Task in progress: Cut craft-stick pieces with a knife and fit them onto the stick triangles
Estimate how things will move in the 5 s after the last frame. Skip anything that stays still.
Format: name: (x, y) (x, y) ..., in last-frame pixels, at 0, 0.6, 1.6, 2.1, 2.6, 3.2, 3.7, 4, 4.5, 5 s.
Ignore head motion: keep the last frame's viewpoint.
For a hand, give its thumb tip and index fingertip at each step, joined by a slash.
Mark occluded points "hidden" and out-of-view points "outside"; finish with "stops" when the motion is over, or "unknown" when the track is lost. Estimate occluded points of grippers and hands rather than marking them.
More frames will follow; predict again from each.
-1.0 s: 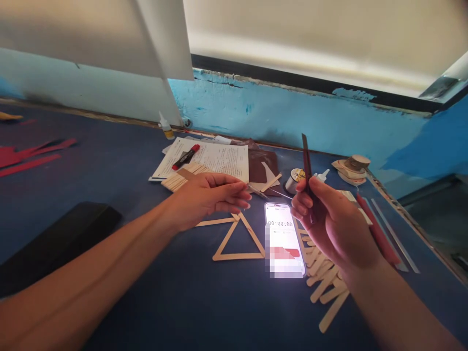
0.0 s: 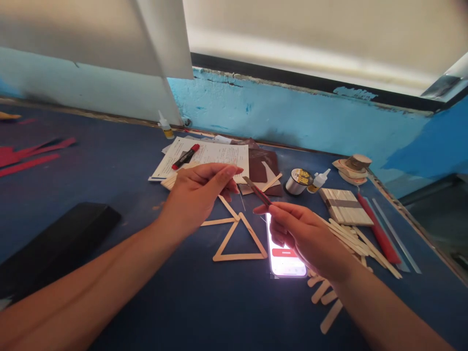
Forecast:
dark red utility knife: (262, 196) (261, 198) (284, 182) (287, 185) (283, 203) (286, 198) (283, 199) (285, 200) (288, 198) (286, 196)
thin piece of solder wire: (241, 177) (238, 175) (263, 216) (263, 210) (257, 196) (260, 200) (262, 203) (263, 202) (275, 201) (276, 198)
left hand: (236, 168)/(242, 172) (228, 164)/(234, 165) (264, 217)/(254, 236) (269, 218)/(265, 230) (258, 199)/(257, 210) (255, 239)/(253, 248) (259, 199)/(257, 209) (266, 194)/(263, 182) (280, 205)/(284, 196) (279, 201)/(276, 205)
right hand: (269, 207)/(255, 213) (262, 214)/(260, 228) (283, 192)/(278, 200) (284, 196)/(275, 202) (294, 214)/(292, 220) (295, 205)/(297, 218) (291, 206)/(291, 219) (292, 206)/(292, 220) (297, 205)/(295, 218) (298, 204)/(298, 218)

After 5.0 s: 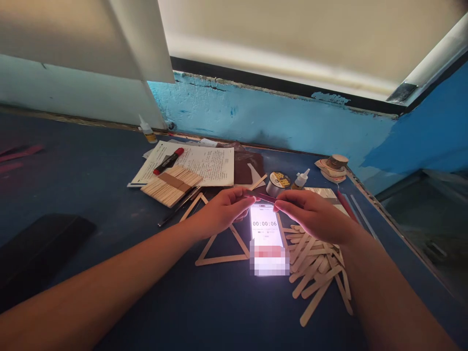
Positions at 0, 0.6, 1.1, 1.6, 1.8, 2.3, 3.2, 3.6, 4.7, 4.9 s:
dark red utility knife: (265, 197) (267, 193) (264, 196) (322, 158) (283, 184) (298, 205) hidden hidden hidden hidden
thin piece of solder wire: (256, 199) (255, 196) (251, 195) (247, 194) (240, 190) (242, 192) (247, 195) (247, 190) (259, 178) (260, 177)
left hand: (258, 202)/(257, 206) (256, 199)/(251, 208) (255, 202)/(246, 217) (245, 193)/(240, 209) (235, 180)/(238, 190) (215, 157)/(221, 161) (249, 198)/(255, 205) (250, 206)/(256, 214) (236, 206)/(231, 215) (235, 210)/(229, 219)
right hand: (276, 204)/(278, 218) (277, 198)/(274, 212) (272, 200)/(271, 215) (317, 167)/(319, 182) (286, 191)/(287, 203) (294, 208)/(295, 209) (249, 206)/(247, 188) (247, 180)/(242, 180) (266, 168)/(273, 171) (268, 167)/(275, 170)

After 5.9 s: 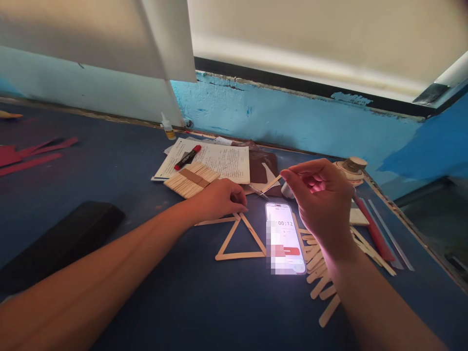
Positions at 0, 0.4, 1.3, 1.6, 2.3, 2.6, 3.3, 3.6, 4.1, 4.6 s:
dark red utility knife: hidden hidden hidden hidden hidden hidden (307, 210) (309, 194) (287, 191) (271, 187)
thin piece of solder wire: (276, 182) (275, 182) (272, 185) (271, 186) (265, 184) (264, 186) (262, 176) (259, 173) (263, 175) (258, 182)
left hand: (247, 211)/(244, 210) (247, 210)/(244, 210) (255, 185)/(254, 195) (264, 192)/(267, 196) (261, 177)/(262, 184) (267, 192)/(266, 195) (259, 181)/(260, 185) (258, 179)/(259, 183) (260, 177)/(263, 183) (262, 180)/(260, 185)
right hand: (283, 175)/(289, 175) (282, 176)/(288, 175) (301, 165)/(308, 167) (281, 175)/(286, 176) (269, 184)/(271, 183) (270, 183)/(268, 181) (309, 201)/(312, 200) (306, 205)/(306, 209) (285, 181)/(266, 181) (275, 193)/(257, 174)

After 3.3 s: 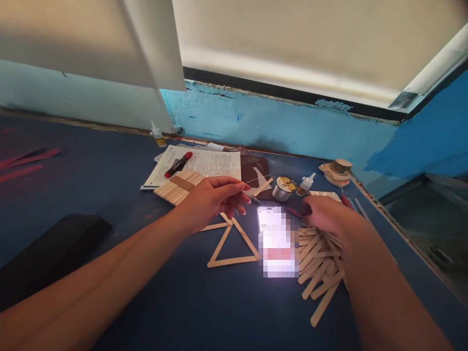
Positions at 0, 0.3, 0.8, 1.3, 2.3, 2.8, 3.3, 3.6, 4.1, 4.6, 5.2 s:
dark red utility knife: (298, 212) (298, 196) (274, 195) (259, 192) (255, 190) (249, 183) (251, 184) (252, 184) (258, 187) (268, 181) (290, 175)
thin piece of solder wire: (251, 181) (247, 178) (251, 181) (246, 187) hidden hidden hidden hidden (250, 186) (256, 188) (259, 191)
left hand: (248, 187)/(250, 190) (247, 184)/(248, 188) (248, 183)/(251, 188) (250, 185)/(249, 191) (256, 193)/(253, 194) (250, 185)/(247, 183) (246, 189)/(243, 174) (247, 189)/(245, 184) (252, 185)/(249, 190) (254, 189)/(250, 197) (247, 209)/(258, 211)
right hand: (299, 203)/(302, 201) (295, 207)/(295, 211) (272, 186)/(254, 186) (263, 198)/(246, 180) (262, 200)/(245, 178) (263, 195)/(246, 174) (263, 194)/(248, 175) (264, 193)/(248, 174) (261, 190)/(252, 200) (275, 186)/(265, 194) (265, 195)/(260, 211)

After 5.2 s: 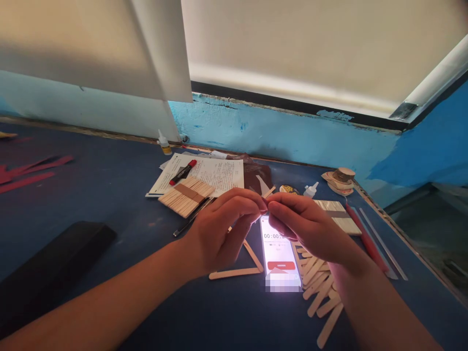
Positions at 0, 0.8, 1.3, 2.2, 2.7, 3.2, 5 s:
dark red utility knife: (293, 186) (318, 179) (279, 191) (349, 178) (336, 170) (309, 176) (299, 191)
thin piece of solder wire: (263, 203) (268, 209) (262, 201) (257, 209) (272, 211) (284, 213) (267, 208)
left hand: (252, 220)/(262, 223) (258, 204)/(263, 212) (258, 198)/(258, 205) (258, 199)/(259, 202) (238, 177)/(237, 181) (209, 165)/(198, 152) unknown
right hand: (269, 207)/(264, 222) (316, 172)/(315, 186) (265, 204)/(261, 203) (335, 181)/(338, 188) (318, 170)/(314, 175) (291, 181)/(288, 189) (278, 194)/(276, 198)

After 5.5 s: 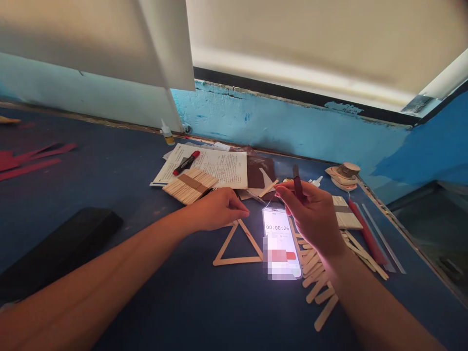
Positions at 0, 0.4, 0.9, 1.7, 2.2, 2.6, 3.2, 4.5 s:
dark red utility knife: (298, 184) (295, 186) (294, 186) (291, 187) (298, 186) (308, 181) (289, 186) (267, 198)
thin piece of solder wire: (268, 202) (268, 203) (266, 199) (263, 198) (268, 196) (277, 195) (267, 196) (258, 227)
left hand: (252, 216)/(247, 220) (250, 217)/(246, 220) (248, 215)/(246, 218) (238, 215)/(242, 216) (242, 211)/(244, 207) (253, 212)/(250, 208) (268, 207)/(267, 208) (262, 195)/(263, 200)
right hand: (278, 190)/(276, 194) (277, 191)/(274, 195) (275, 192)/(272, 194) (273, 194)/(271, 196) (278, 189)/(276, 192) (287, 182)/(284, 189) (278, 192)/(266, 190) (274, 206)/(257, 188)

